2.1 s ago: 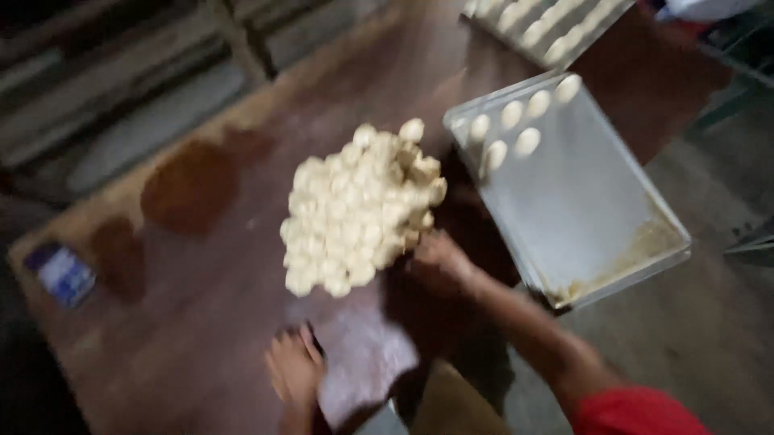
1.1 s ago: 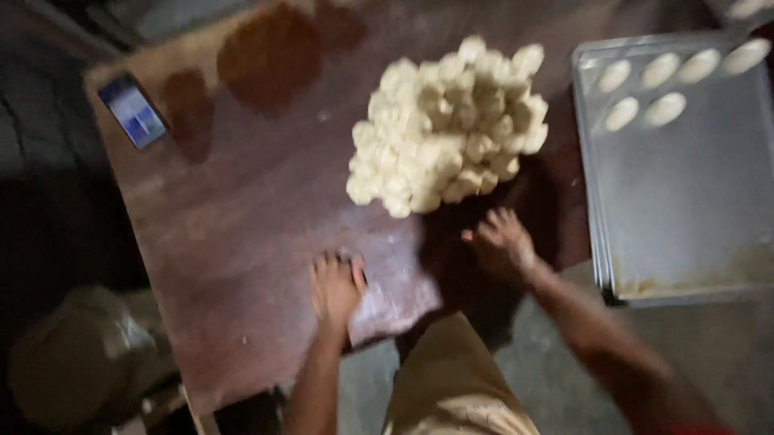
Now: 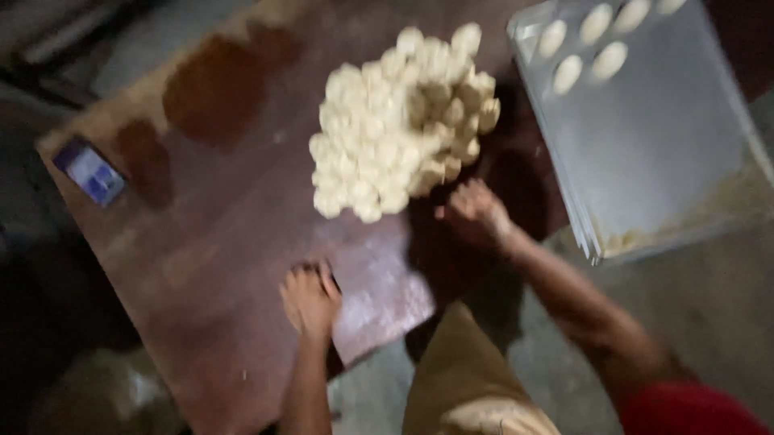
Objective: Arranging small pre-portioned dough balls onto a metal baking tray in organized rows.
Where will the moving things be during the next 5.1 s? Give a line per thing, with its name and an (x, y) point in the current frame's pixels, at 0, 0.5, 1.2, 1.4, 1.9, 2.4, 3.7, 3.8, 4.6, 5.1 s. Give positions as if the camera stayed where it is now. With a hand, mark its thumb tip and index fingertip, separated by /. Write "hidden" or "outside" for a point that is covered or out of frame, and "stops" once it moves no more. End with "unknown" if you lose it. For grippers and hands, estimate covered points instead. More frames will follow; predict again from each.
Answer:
small dough ball: hidden hidden (289, 316) (292, 329) (567, 161) (653, 47) (660, 51) stops
small dough ball: hidden hidden (495, 219) (496, 226) (560, 207) (702, 47) (697, 38) stops
small dough ball: hidden hidden hidden hidden hidden hidden hidden hidden (373, 133) (320, 300)
small dough ball: hidden hidden hidden hidden hidden hidden hidden hidden (489, 114) (505, 228)
left hand: (321, 266)/(314, 282) (327, 271)/(316, 290) (312, 296)/(286, 309) (311, 320)/(281, 319) (569, 176)/(552, 148) (655, 69)/(638, 45) (347, 392)/(333, 402) (348, 390)/(336, 399) (390, 136)/(367, 126) (313, 288)/(311, 301)
right hand: (436, 207)/(457, 209) (439, 211)/(461, 212) (463, 228)/(490, 193) (477, 246)/(499, 198) (550, 215)/(557, 196) (685, 51)/(707, 40) (554, 200)/(559, 196) (541, 201)/(545, 198) (486, 109)/(495, 102) (499, 220)/(501, 215)

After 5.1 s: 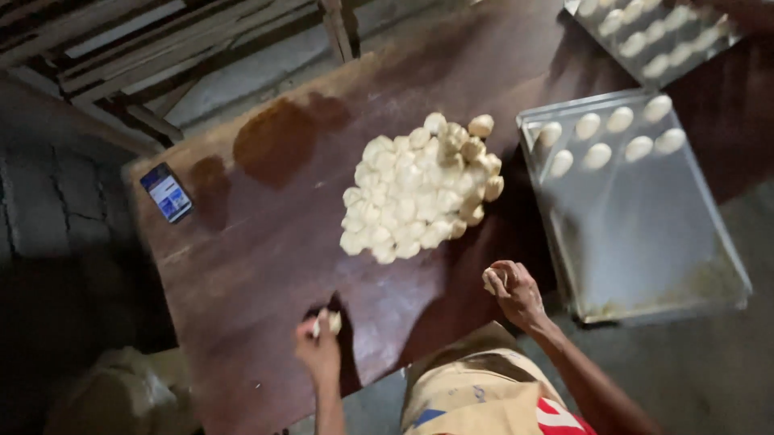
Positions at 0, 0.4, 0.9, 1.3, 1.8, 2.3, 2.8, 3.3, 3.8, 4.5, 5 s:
small dough ball: (327, 324) hidden hidden hidden hidden hidden hidden hidden hidden (296, 336) (379, 356)
small dough ball: (493, 280) hidden hidden hidden hidden hidden hidden hidden hidden (500, 264) (514, 278)
left hand: (322, 312)/(319, 324) (364, 323)/(355, 327) (361, 317)/(354, 331) (320, 329)/(323, 336) (298, 306)/(295, 325) (298, 294)/(294, 310) (297, 278)/(293, 292) (304, 278)/(296, 294) (320, 287)/(312, 303) (313, 323)/(287, 333) (387, 353)/(366, 344)
right hand: (488, 273)/(491, 269) (433, 291)/(443, 288) (442, 275)/(452, 275) (481, 268)/(494, 277) (480, 248)/(494, 253) (468, 241)/(484, 247) (461, 233)/(483, 235) (455, 234)/(476, 234) (458, 243)/(474, 246) (473, 279)/(502, 250) (493, 276)/(508, 281)

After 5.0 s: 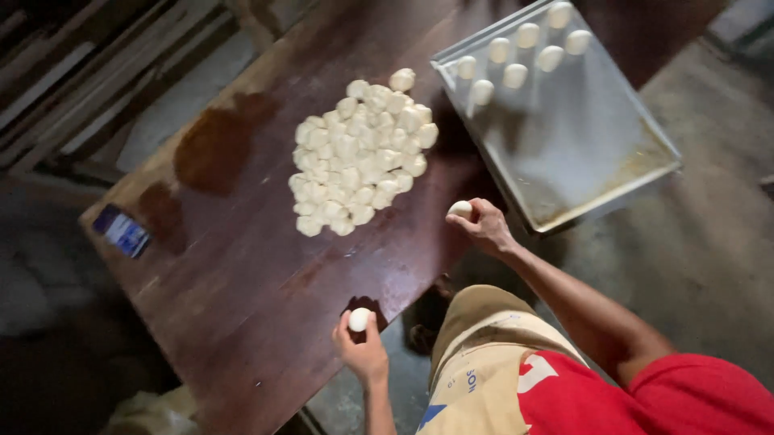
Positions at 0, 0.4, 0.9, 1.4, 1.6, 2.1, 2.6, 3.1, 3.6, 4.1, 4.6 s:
small dough ball: (359, 319) (426, 266) (495, 124) stops
small dough ball: (461, 211) (524, 184) (526, 104) (526, 100) (528, 108) stops
small dough ball: hidden hidden hidden hidden hidden hidden (352, 215) (332, 232) (346, 367) hidden hidden
small dough ball: hidden hidden hidden hidden hidden hidden hidden (415, 173) (417, 135) hidden hidden
left hand: (369, 316)/(348, 314) (433, 269)/(416, 258) (505, 136)/(484, 123) (507, 135)/(484, 126) (493, 171)/(460, 151) (314, 395)/(305, 409) (362, 219)/(350, 214) (330, 233)/(324, 233) (339, 352)/(344, 352) (342, 277)/(341, 273) (348, 286)/(344, 296)
right hand: (448, 217)/(464, 219) (511, 196)/(522, 181) (510, 126)/(524, 110) (509, 122)/(526, 112) (520, 142)/(532, 112) (504, 190)/(512, 181) (501, 132)/(502, 120) (406, 206)/(396, 192) (412, 136)/(425, 127) (406, 222)/(406, 217) (424, 234)/(430, 228)

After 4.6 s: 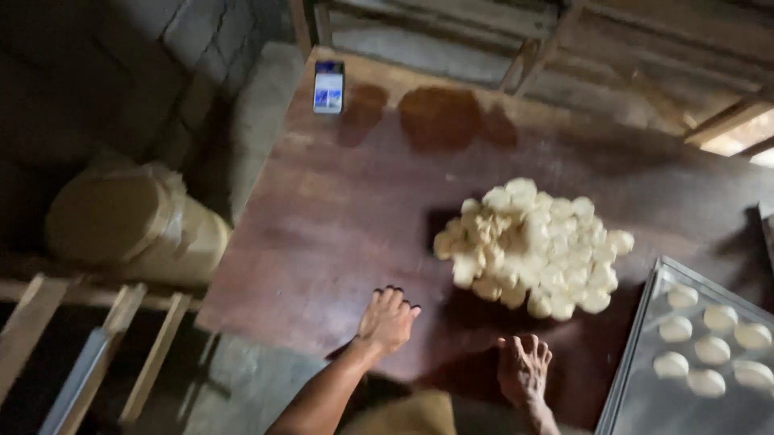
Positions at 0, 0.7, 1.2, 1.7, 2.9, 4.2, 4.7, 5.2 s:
small dough ball: hidden hidden hidden hidden hidden hidden (352, 287) (404, 364)
small dough ball: hidden hidden hidden hidden hidden hidden (569, 363) (555, 390)
left hand: (420, 310)/(404, 311) (399, 262)/(395, 265) (404, 291)/(402, 290) (393, 296)/(386, 296) (397, 279)/(387, 276) (387, 263)/(369, 278) (373, 287)/(348, 279) (405, 370)/(399, 343)
right hand: (500, 343)/(507, 343) (533, 330)/(543, 324) (530, 322)/(542, 320) (509, 325)/(520, 337) (514, 310)/(524, 327) (544, 327)/(548, 342) (521, 357)/(562, 353) (513, 369)/(524, 374)

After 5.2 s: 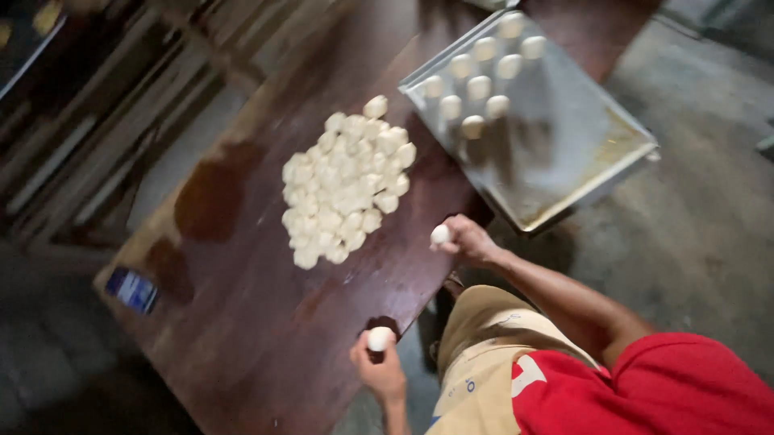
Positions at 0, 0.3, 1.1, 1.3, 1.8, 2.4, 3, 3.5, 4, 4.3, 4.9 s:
small dough ball: (380, 338) (424, 331) (522, 98) (523, 100) (532, 89) stops
small dough ball: (441, 234) (486, 260) (565, 47) (560, 51) (557, 71) stops
small dough ball: hidden hidden hidden hidden hidden hidden (356, 184) (323, 249) (335, 315) (341, 351) hidden
small dough ball: hidden hidden hidden hidden hidden hidden (377, 156) (449, 223) hidden hidden hidden
left hand: (388, 337)/(365, 332) (432, 329)/(413, 318) (530, 111)/(516, 96) (531, 113)/(516, 100) (465, 212)/(449, 206) (386, 340)/(384, 341) (366, 183)/(359, 175) (322, 254)/(316, 251) (362, 334)/(368, 337) (328, 332)/(320, 335) (313, 325)/(314, 331)
right hand: (431, 248)/(441, 239) (475, 274)/(475, 259) (544, 87)/(559, 66) (538, 88)/(555, 74) (536, 91)/(557, 80) (482, 180)/(482, 175) (377, 161)/(387, 160) (436, 228)/(450, 214) (407, 285)/(417, 275) (420, 230)/(427, 222) (431, 224)/(438, 220)

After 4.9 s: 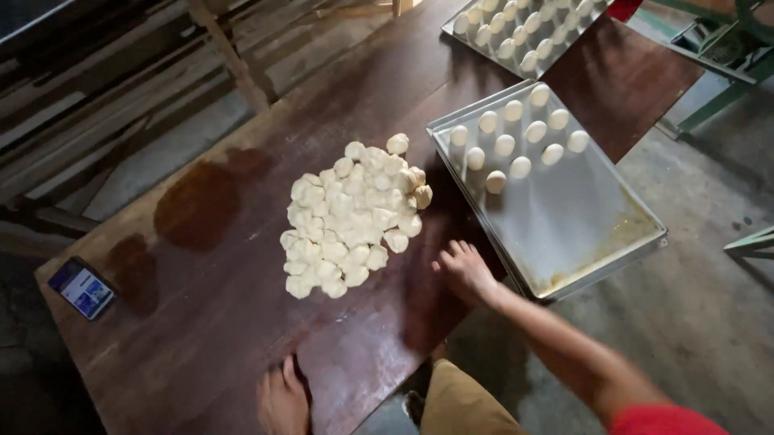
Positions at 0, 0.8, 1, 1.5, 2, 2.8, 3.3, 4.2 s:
small dough ball: hidden hidden hidden hidden hidden hidden (291, 404) (507, 222)
small dough ball: hidden hidden hidden hidden hidden hidden (451, 289) (536, 208)
left hand: (291, 364)/(289, 370) (326, 346)/(323, 365) (279, 344)/(278, 359) (297, 343)/(296, 346) (314, 344)/(306, 360) (310, 380)/(315, 372) (313, 388)/(281, 394) (521, 226)/(502, 214)
right hand: (435, 270)/(443, 268) (400, 288)/(414, 287) (401, 253)/(413, 247) (399, 272)/(413, 261) (396, 270)/(416, 271) (429, 285)/(436, 291) (437, 314)/(449, 271) (526, 214)/(541, 207)

